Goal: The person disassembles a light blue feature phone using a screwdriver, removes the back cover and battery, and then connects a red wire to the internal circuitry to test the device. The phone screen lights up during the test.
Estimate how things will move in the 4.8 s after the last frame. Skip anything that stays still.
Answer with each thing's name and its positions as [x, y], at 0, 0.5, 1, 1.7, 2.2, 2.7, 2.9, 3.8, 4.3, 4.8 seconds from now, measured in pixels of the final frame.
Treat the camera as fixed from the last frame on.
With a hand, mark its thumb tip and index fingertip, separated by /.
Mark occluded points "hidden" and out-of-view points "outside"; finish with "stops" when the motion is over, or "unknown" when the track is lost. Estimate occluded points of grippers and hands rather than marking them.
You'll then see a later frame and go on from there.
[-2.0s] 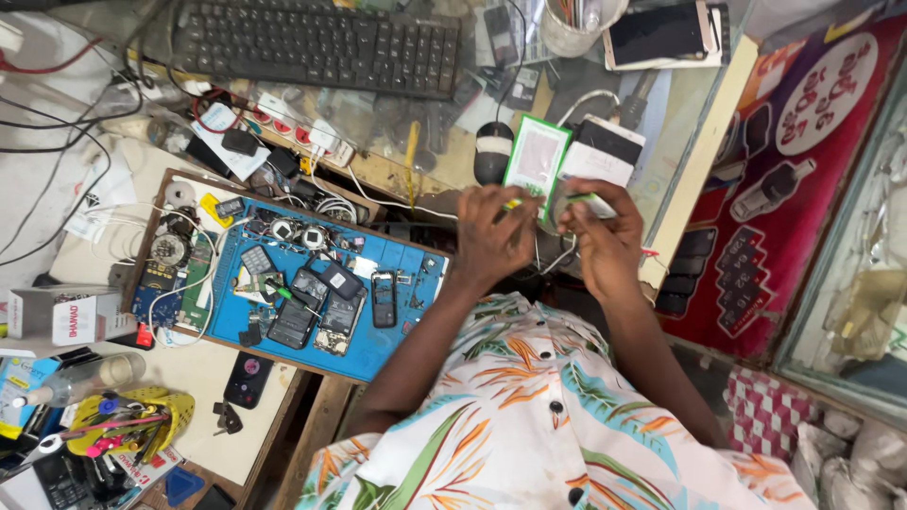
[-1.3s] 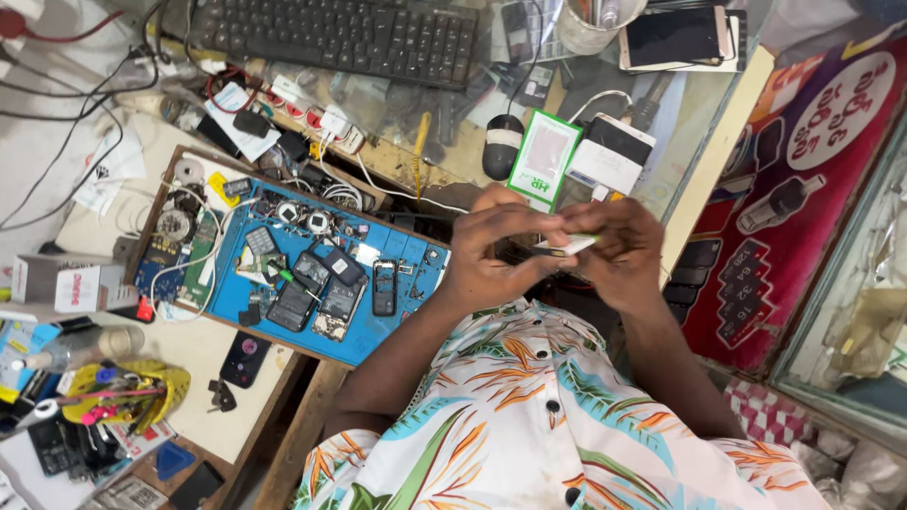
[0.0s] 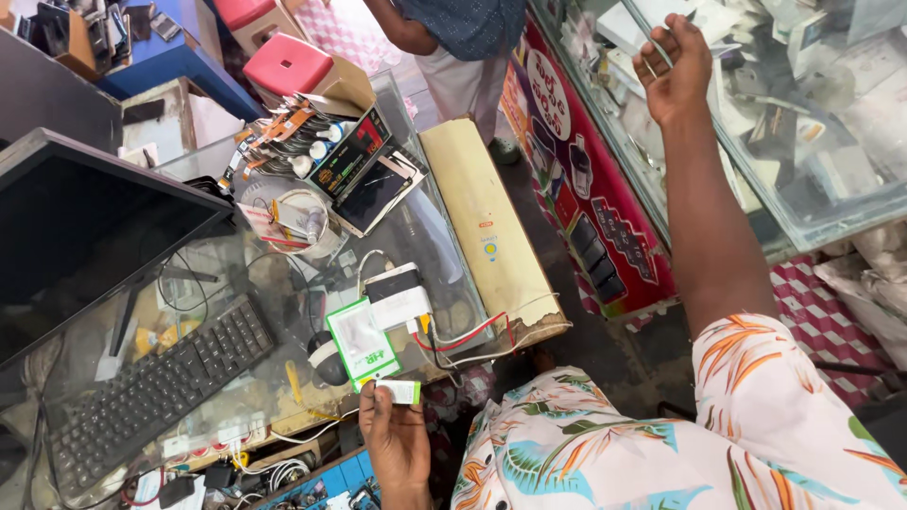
small white and green phone battery: [398, 392] [389, 399] [384, 407] hidden hidden hidden hidden hidden hidden hidden
light blue feature phone: hidden hidden [648, 16] [434, 324] [381, 370] [360, 359] [358, 362] [478, 396] [427, 481] [416, 506]
light blue phone back cover: hidden hidden [648, 16] [435, 323] [382, 368] [361, 353] [361, 355] [404, 436] [428, 480] [418, 503]
left hand: [378, 395]/[377, 383] [370, 399]/[369, 391] [364, 405]/[364, 399] [402, 366]/[386, 319] [381, 356]/[376, 348] [364, 339]/[356, 348] [367, 342]/[357, 353] [444, 427]/[431, 418] [427, 484]/[417, 450] outside/[402, 478]
right hand: [682, 21]/[673, 22] [665, 11]/[666, 13] outside/[663, 3] [462, 318]/[442, 301] [424, 376]/[401, 366] [397, 358]/[382, 352] [394, 363]/[381, 355] [523, 427]/[523, 422] outside/[451, 497] outside

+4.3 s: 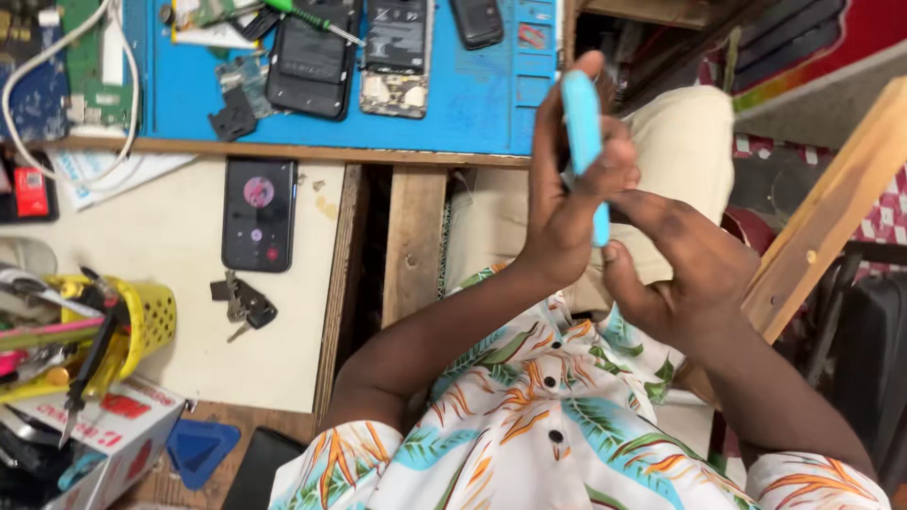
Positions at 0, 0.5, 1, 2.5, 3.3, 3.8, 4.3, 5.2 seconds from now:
light blue feature phone: [584, 156] [587, 188] [594, 199] [549, 224] [568, 221] [538, 202] [546, 213] [546, 220]
light blue phone back cover: [590, 156] [597, 185] [605, 197] [552, 224] [571, 221] [540, 201] [546, 211] [546, 218]
green and black screwdriver: [283, 6] [283, 6] hidden hidden hidden [705, 263] [690, 314] [685, 297]
left hand: [622, 157]/[586, 86] [656, 206]/[569, 117] [679, 240]/[575, 145] [549, 199]/[560, 175] [576, 203]/[572, 167] [559, 200]/[538, 149] [577, 216]/[553, 194] [573, 216]/[547, 195]
right hand: [618, 244]/[626, 205] [634, 272]/[634, 232] [639, 272]/[641, 236] [504, 165]/[517, 145] [377, 17]/[407, 37] [655, 273]/[685, 256] [645, 302]/[678, 294] [648, 290]/[676, 282]

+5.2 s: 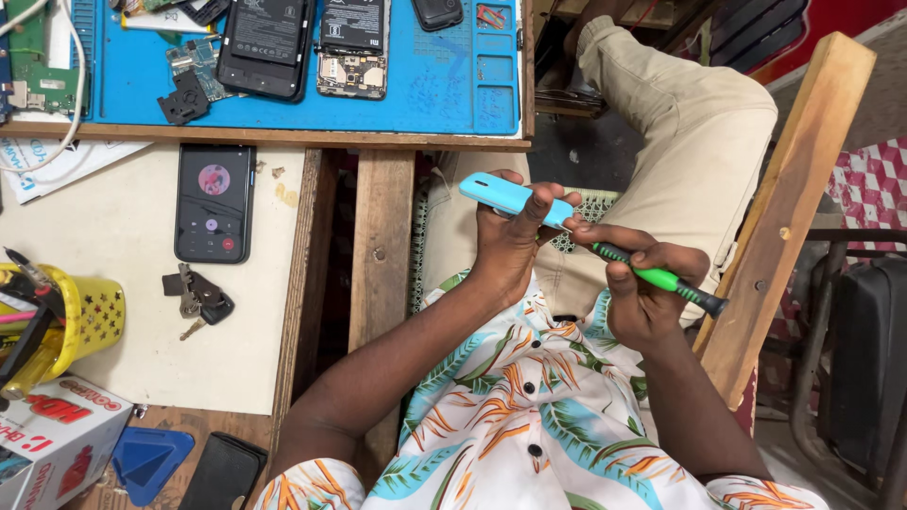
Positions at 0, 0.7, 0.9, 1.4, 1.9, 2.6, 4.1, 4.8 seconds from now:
light blue feature phone: [517, 201] [519, 206] [517, 206] [513, 208] [519, 208] [520, 201] [552, 216] [548, 213]
light blue phone back cover: [517, 198] [519, 203] [517, 203] [513, 205] [519, 205] [520, 198] [553, 211] [550, 207]
green and black screwdriver: [656, 278] [669, 273] [657, 281] [613, 326] [658, 284] [614, 333] [666, 320] [602, 344]
left hand: [542, 193]/[520, 179] [551, 203]/[521, 183] [563, 212]/[518, 182] [564, 206]/[513, 183] [567, 213]/[519, 184] [563, 202]/[521, 183] [603, 256]/[559, 185] [595, 242]/[549, 195]
right hand: [615, 265]/[644, 256] [625, 261]/[650, 253] [613, 267]/[636, 260] [581, 285]/[603, 291] [609, 265]/[631, 263] [581, 290]/[594, 278] [595, 290]/[624, 277] [556, 289]/[578, 287]

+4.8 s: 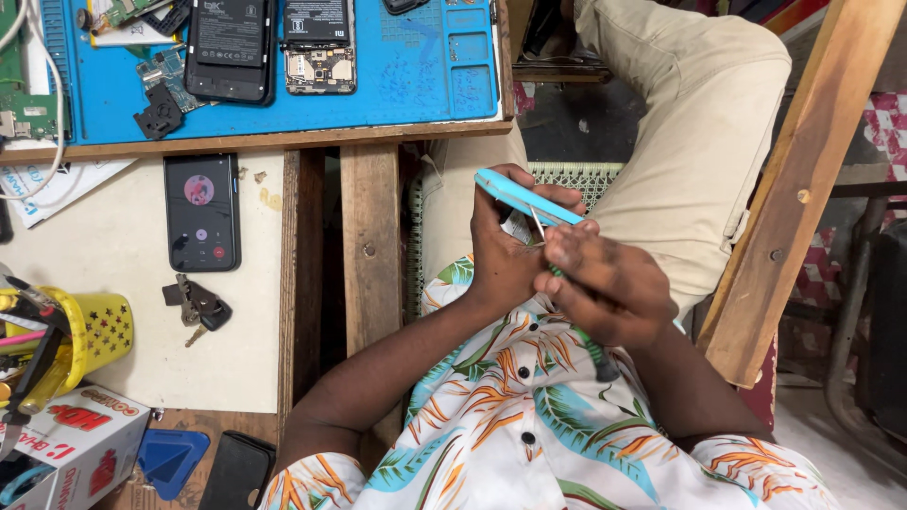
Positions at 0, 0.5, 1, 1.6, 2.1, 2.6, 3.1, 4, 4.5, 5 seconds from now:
green and black screwdriver: [585, 336] [588, 326] [600, 309] [586, 337] [584, 333] [586, 325] [611, 308] [609, 285] [581, 301] [618, 262]
left hand: [580, 229]/[530, 185] [592, 237]/[540, 187] [580, 230]/[538, 186] [580, 227]/[533, 185] [589, 237]/[539, 194] [589, 243]/[547, 196] [583, 238]/[545, 193] [577, 243]/[545, 188] [570, 223]/[533, 179] [582, 231]/[546, 180]
right hand: [537, 282]/[556, 279] [542, 277]/[568, 277] [552, 258]/[567, 257] [536, 285]/[561, 285] [536, 282]/[560, 284] [539, 276]/[562, 276] [561, 264]/[586, 260] [560, 249]/[581, 247] [544, 247]/[559, 246] [565, 230]/[588, 227]

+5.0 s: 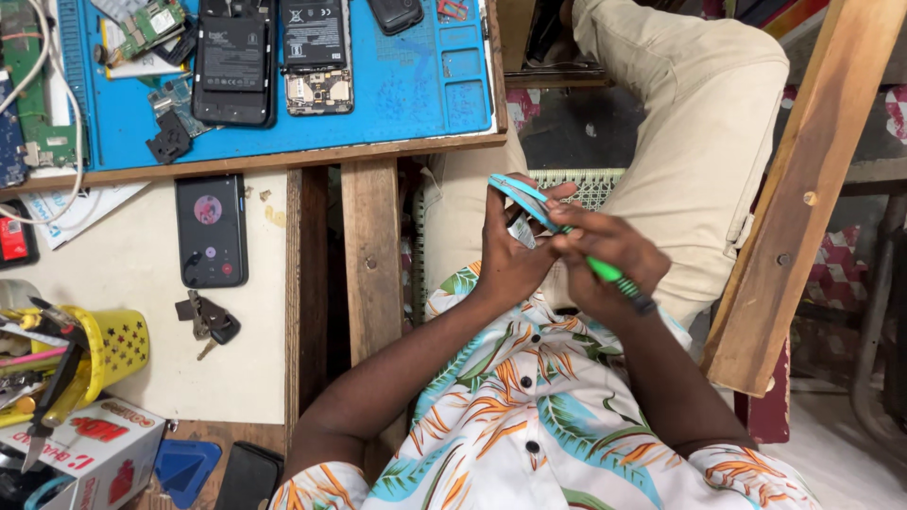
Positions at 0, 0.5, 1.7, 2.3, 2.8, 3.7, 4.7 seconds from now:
small white and green phone battery: [522, 232] [527, 242] [519, 246] [526, 256] [519, 269] hidden hidden
light blue feature phone: [526, 204] [536, 218] [510, 202] [513, 211] [528, 223] [560, 262] [482, 225]
light blue phone back cover: [529, 195] [540, 211] [513, 191] [517, 201] [533, 214] [594, 255] [378, 64]
green and black screwdriver: [604, 269] [591, 328] [641, 319] [643, 316] [676, 307] [631, 241] hidden
left hand: [572, 239]/[534, 190] [571, 248]/[544, 191] [515, 211]/[525, 163] [528, 226]/[528, 182] [546, 261]/[560, 198] [577, 312]/[603, 269] [441, 182]/[506, 234]
right hand: [551, 240]/[572, 236] [551, 286]/[558, 273] [590, 285]/[616, 285] [595, 277]/[619, 278] [627, 281]/[654, 274] [596, 250]/[604, 234] [440, 52]/[463, 41]

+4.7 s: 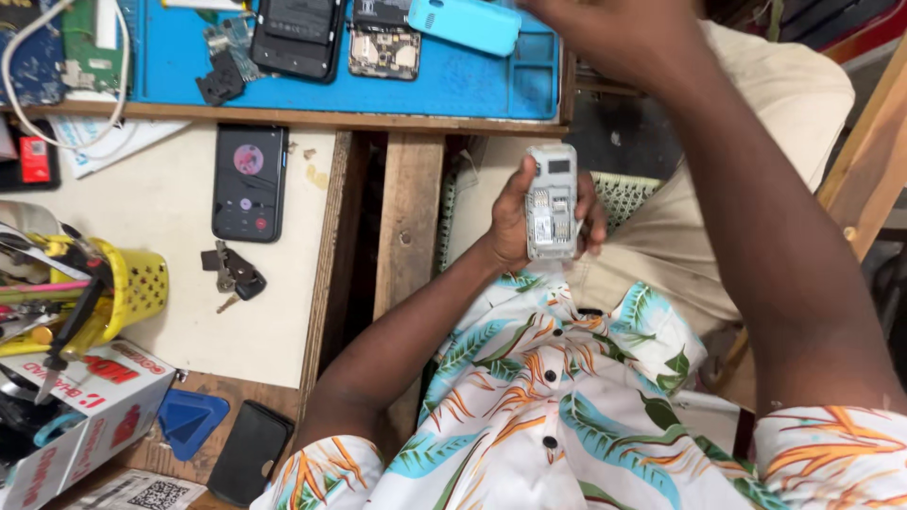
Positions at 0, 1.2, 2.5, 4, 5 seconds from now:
small white and green phone battery: hidden [651, 226] [598, 248] hidden hidden
light blue feature phone: [551, 201] [568, 214] [592, 225] [600, 192] [636, 186]
green and black screwdriver: hidden [684, 215] [665, 251] [651, 224] [669, 220]
left hand: [518, 151]/[573, 215] [532, 164]/[593, 208] [570, 172]/[628, 211] [608, 193]/[597, 157] [629, 316]/[645, 272]
right hand: [538, 17]/[559, 10] [669, 232]/[657, 199] [610, 253]/[621, 231] [616, 215]/[610, 195] [633, 212]/[629, 198]

